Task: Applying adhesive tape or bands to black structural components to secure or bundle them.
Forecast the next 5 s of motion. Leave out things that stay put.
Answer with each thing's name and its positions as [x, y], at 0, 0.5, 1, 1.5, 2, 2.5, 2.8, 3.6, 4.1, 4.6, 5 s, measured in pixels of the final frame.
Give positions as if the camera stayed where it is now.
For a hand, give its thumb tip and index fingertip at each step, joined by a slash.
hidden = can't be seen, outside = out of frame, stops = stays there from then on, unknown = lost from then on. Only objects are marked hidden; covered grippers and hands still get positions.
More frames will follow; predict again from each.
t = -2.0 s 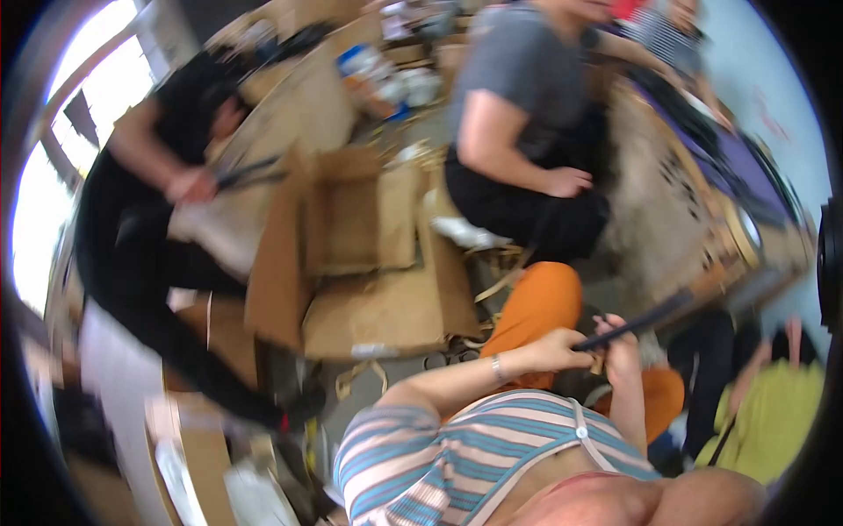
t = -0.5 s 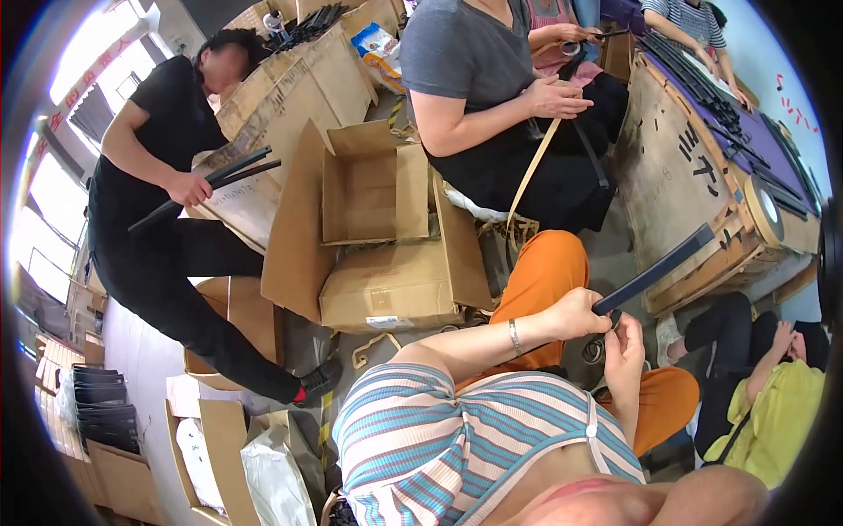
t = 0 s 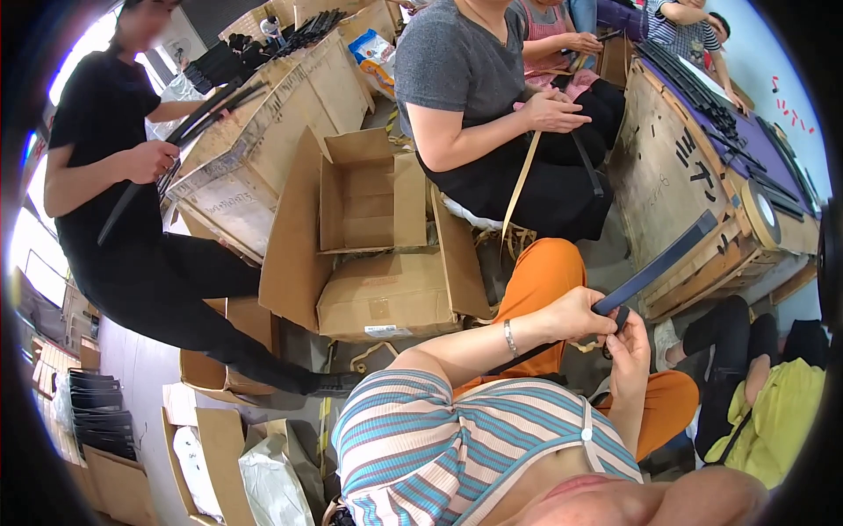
long black bar: [610, 302] [600, 277] [631, 291] [632, 299] [628, 283] [653, 280] [646, 257] [671, 278] [677, 294] [623, 272] [617, 303]
black tape strip with tan backing: [611, 331] [609, 315] [648, 318] [629, 327] [665, 323] [672, 304] [655, 306] [673, 321] [685, 324] [656, 324] [659, 308]
left hand: [614, 328]/[609, 325] [604, 304]/[609, 298] [638, 322]/[634, 319] [627, 328]/[620, 327] [624, 315]/[620, 315] [643, 284]/[642, 300] [659, 287]/[658, 283] [677, 310]/[675, 308] [686, 321]/[684, 314] [618, 272]/[615, 288] [611, 301]/[608, 319]
right hand: [610, 336]/[615, 309] [659, 319]/[637, 285] [673, 327]/[663, 310] [649, 325]/[645, 307] [690, 320]/[693, 301] [685, 304]/[686, 293] [654, 320]/[662, 290] [672, 333]/[672, 328] [686, 332]/[678, 332] [676, 333]/[668, 338] [666, 299]/[657, 311]

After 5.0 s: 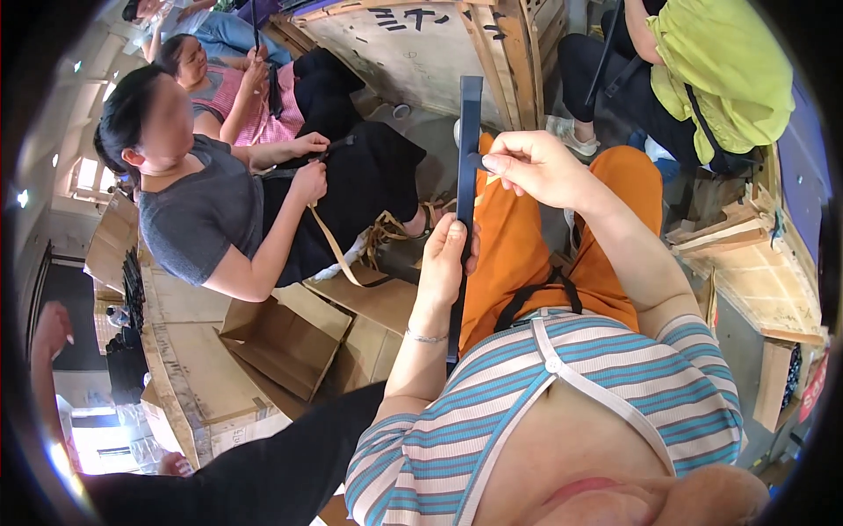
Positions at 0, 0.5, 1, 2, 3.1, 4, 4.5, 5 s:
long black bar: [465, 210] [456, 209] [459, 208] [462, 207] [493, 210] [484, 191] [493, 190] [501, 185]
black tape strip with tan backing: [493, 174] [477, 180] [475, 175] [474, 174] [520, 177] [516, 161] [529, 165] [536, 161]
left hand: [458, 218]/[477, 229] [451, 217]/[469, 225] [452, 216]/[471, 224] [459, 220]/[469, 225] [488, 216]/[498, 233] [469, 195]/[490, 216] [472, 187]/[498, 212] [488, 201]/[507, 219]
right hand: [486, 162]/[496, 175] [466, 163]/[483, 172] [462, 163]/[481, 175] [467, 161]/[488, 169] [536, 176]/[539, 184] [526, 154]/[552, 172] [538, 153]/[568, 173] [531, 163]/[572, 182]

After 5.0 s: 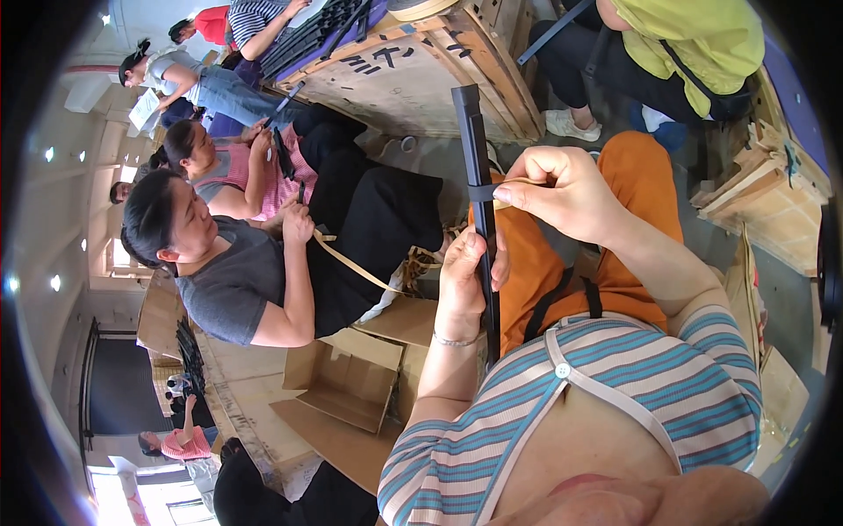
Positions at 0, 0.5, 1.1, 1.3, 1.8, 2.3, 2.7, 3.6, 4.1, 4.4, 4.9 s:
long black bar: [483, 217] [477, 216] [529, 232] [474, 211] [497, 210] [498, 220] [467, 162] [420, 197] [429, 189] [434, 196] [466, 197]
black tape strip with tan backing: [506, 187] [505, 186] [494, 188] [496, 174] [510, 168] [526, 154] [497, 180] [491, 178] [512, 226] [503, 216] [491, 201]
left hand: [472, 237]/[500, 246] [471, 228]/[497, 237] [515, 261]/[528, 254] [454, 220]/[492, 249] [478, 221]/[511, 248] [517, 265]/[515, 267] [515, 203]/[507, 195] [488, 224]/[479, 224] [495, 224]/[490, 229] [491, 219]/[490, 225] [483, 238]/[516, 241]
right hand: [501, 191]/[549, 196] [488, 184]/[495, 170] [502, 176]/[500, 179] [497, 152]/[490, 155] [493, 175]/[491, 142] [533, 155]/[525, 125] [558, 150]/[493, 166] [542, 166]/[490, 152] [576, 78]/[558, 80] [498, 221]/[485, 199] [510, 180]/[519, 195]

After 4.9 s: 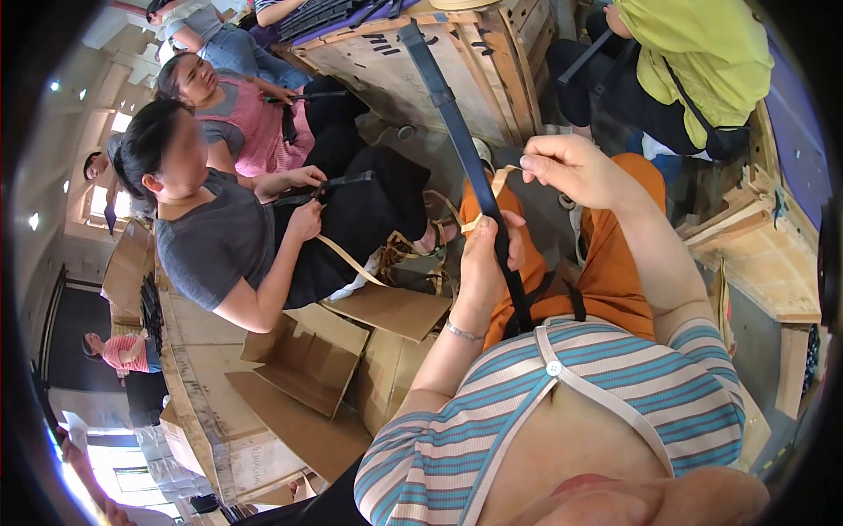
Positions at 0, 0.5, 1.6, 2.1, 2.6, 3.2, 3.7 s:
long black bar: [476, 174] [493, 164] [490, 162] [489, 161] [467, 161] [457, 150] [467, 132]
black tape strip with tan backing: [502, 179] [509, 158] [501, 166] [507, 159] [505, 150] [511, 135] [513, 144]
left hand: [486, 215]/[516, 224] [502, 212]/[530, 223] [500, 211]/[529, 222] [504, 212]/[526, 226] [496, 201]/[505, 203] [480, 197]/[478, 191] [474, 218]/[506, 210]
right hand: [526, 159]/[530, 176] [503, 162]/[529, 169] [496, 165]/[523, 175] [494, 165]/[535, 168] [515, 158]/[540, 163] [538, 135]/[555, 149] [533, 142]/[554, 154]

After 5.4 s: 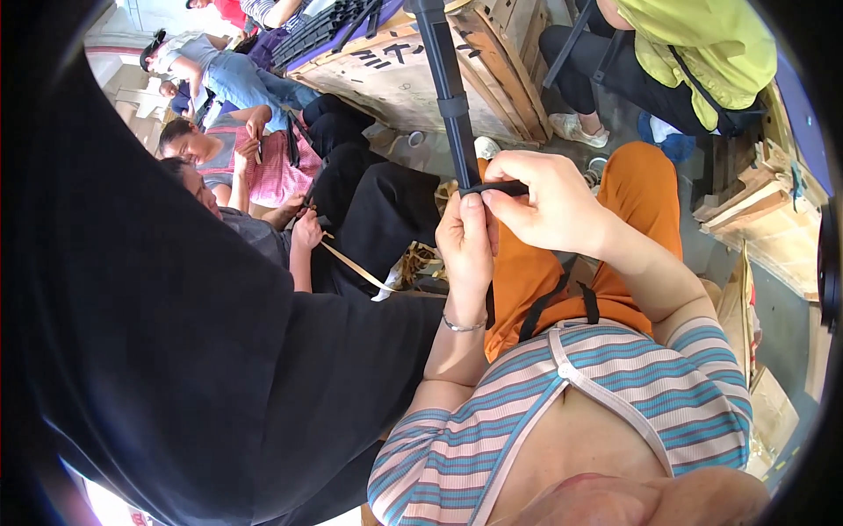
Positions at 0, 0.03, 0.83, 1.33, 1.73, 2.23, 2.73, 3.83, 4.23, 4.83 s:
long black bar: [464, 158] [464, 158] [454, 170] [458, 203] [460, 203] [441, 216] [441, 222] [452, 223] [447, 226] [478, 229]
black tape strip with tan backing: [501, 188] [501, 188] [520, 179] [510, 205] [505, 221] [514, 216] [509, 206] [506, 259] [501, 265] [504, 252]
left hand: [468, 193]/[491, 206] [468, 193]/[490, 205] [436, 177]/[482, 199] [455, 192]/[482, 217] [491, 224]/[491, 220] [473, 234]/[479, 234] [476, 235]/[477, 239] [485, 250]/[489, 251] [500, 254]/[488, 257] [503, 293]/[519, 286]
right hand: [494, 197]/[495, 183] [491, 196]/[496, 184] [539, 176]/[549, 182] [519, 189]/[522, 193] [520, 227]/[506, 218] [532, 230]/[518, 194] [519, 204]/[510, 172] [512, 264]/[509, 260] [512, 268]/[511, 263] [505, 236]/[511, 235]

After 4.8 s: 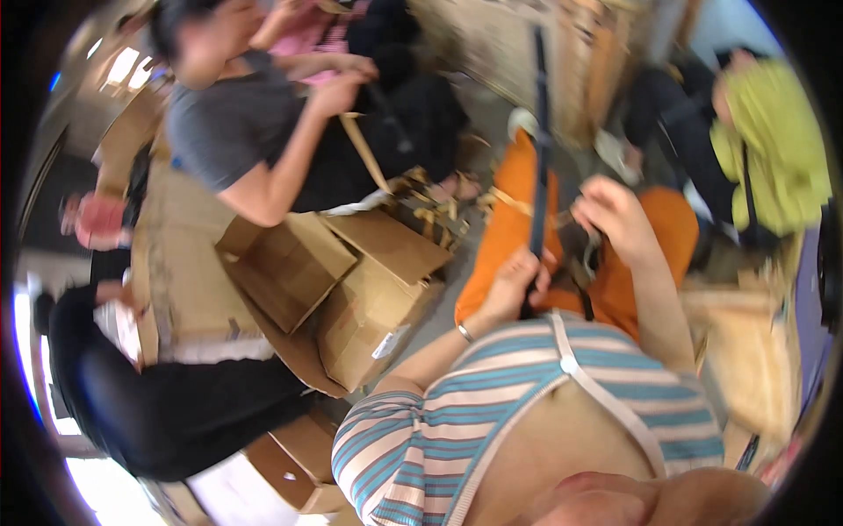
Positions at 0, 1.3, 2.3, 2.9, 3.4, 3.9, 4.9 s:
long black bar: [541, 184] [561, 164] [557, 179] [564, 155] [558, 128] [559, 129] [539, 119]
black tape strip with tan backing: [569, 217] [580, 192] [576, 187] [576, 183] [566, 174] [564, 179] [569, 164]
left hand: [534, 255]/[548, 257] [546, 216]/[561, 226] [531, 193]/[566, 216] [540, 195]/[560, 214] [530, 189]/[547, 211] [521, 195]/[543, 236] [515, 182]/[525, 197]
right hand: [580, 204]/[583, 206] [573, 170]/[592, 186] [567, 159]/[585, 176] [571, 158]/[589, 174] [565, 161]/[577, 169] [562, 168]/[577, 174] [556, 161]/[570, 165]

